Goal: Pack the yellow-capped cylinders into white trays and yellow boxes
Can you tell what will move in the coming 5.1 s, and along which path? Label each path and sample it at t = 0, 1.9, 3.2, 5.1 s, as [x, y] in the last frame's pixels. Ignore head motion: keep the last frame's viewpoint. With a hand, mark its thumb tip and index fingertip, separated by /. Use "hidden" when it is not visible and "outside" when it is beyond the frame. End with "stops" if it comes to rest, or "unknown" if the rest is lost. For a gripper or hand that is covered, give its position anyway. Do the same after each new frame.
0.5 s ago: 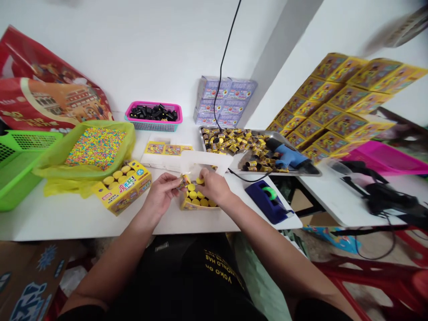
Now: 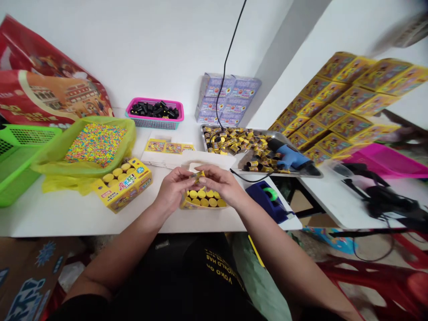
left hand: [198, 179]/[190, 176] [214, 191]/[211, 195] [185, 170]/[180, 169] [221, 153]/[223, 137]
right hand: [200, 178]/[195, 171] [251, 148]/[254, 148] [212, 183]/[213, 181] unknown

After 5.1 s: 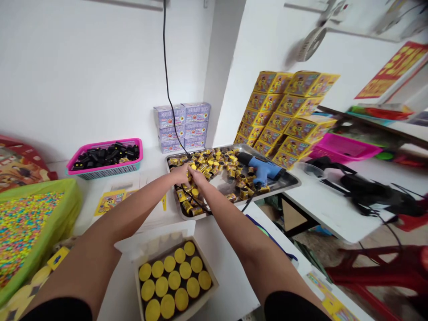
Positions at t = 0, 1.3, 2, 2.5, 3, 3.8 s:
handful of yellow-capped cylinders: [191, 172] [164, 288] [165, 282] [161, 291] [159, 280] [159, 280]
yellow-capped cylinder: hidden hidden [126, 278] [119, 312] [111, 313] outside
yellow-capped cylinder: hidden hidden [186, 262] [184, 282] hidden hidden
left hand: [191, 190]/[189, 170] [167, 320]/[169, 281] [136, 285]/[136, 264] [132, 309]/[133, 298] [126, 309]/[127, 297] outside/[175, 315]

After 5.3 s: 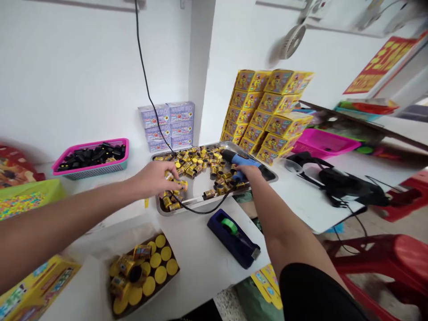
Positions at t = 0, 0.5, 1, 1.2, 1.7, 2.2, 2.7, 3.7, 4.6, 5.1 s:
blue heat gun: [244, 162] [253, 151] [223, 159] [206, 163] [189, 169] [179, 173] [182, 173] [185, 179] [187, 174] [190, 178]
yellow-capped cylinder: hidden hidden [89, 169] outside [34, 206] [60, 198] stops
left hand: [183, 189]/[176, 182] [180, 175]/[179, 170] [122, 163]/[113, 159] [31, 204]/[20, 200] [32, 178]/[42, 187] [56, 172]/[70, 181] [57, 175]/[71, 181] stops
right hand: [234, 169]/[241, 172] [243, 160]/[250, 160] unknown

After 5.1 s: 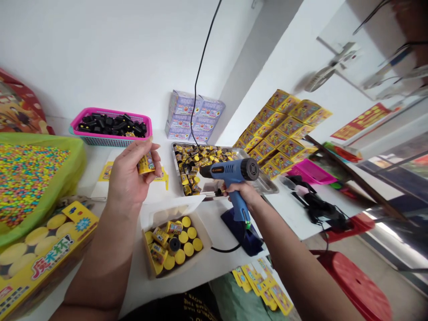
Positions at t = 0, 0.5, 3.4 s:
yellow-capped cylinder: [146, 163] [146, 163] [155, 162]
left hand: [152, 138]/[155, 149] [152, 137]/[155, 148] [160, 143]/[163, 148]
right hand: [226, 189]/[226, 185] [224, 177]/[228, 177] unknown

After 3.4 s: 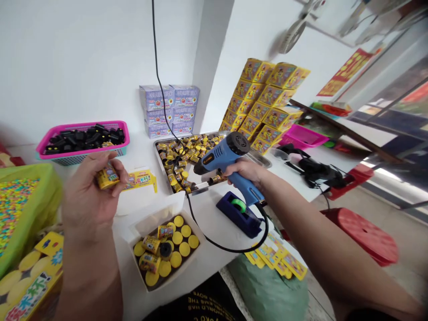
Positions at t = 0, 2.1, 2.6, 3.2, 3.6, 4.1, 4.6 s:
blue heat gun: hidden hidden hidden [214, 132] [174, 126] [176, 130] [165, 124]
yellow-capped cylinder: [108, 177] [102, 176] [107, 176] [104, 178] [99, 179] [99, 178] [95, 177]
left hand: [109, 154]/[112, 158] [105, 155]/[103, 157] [111, 154]/[108, 156] [107, 154]/[105, 156] [102, 155]/[102, 156] [102, 154]/[103, 156] [97, 154]/[97, 156]

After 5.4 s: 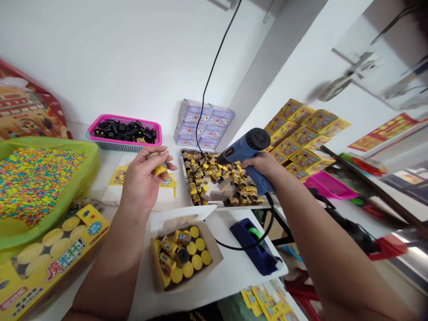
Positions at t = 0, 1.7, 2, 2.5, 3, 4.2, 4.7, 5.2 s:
blue heat gun: [244, 148] [238, 143] [220, 146] [249, 178] [281, 186] [283, 150] [295, 184] [276, 186]
yellow-capped cylinder: [160, 169] [155, 171] [155, 171] [154, 172] [159, 170] [161, 168] [167, 170] [154, 175]
right hand: [240, 167]/[245, 162] [230, 156]/[233, 154] [220, 162]/[222, 161] [245, 189]/[245, 185] [264, 195]/[264, 187] [261, 157]/[265, 155] [280, 183]/[281, 184] [265, 187]/[268, 186]

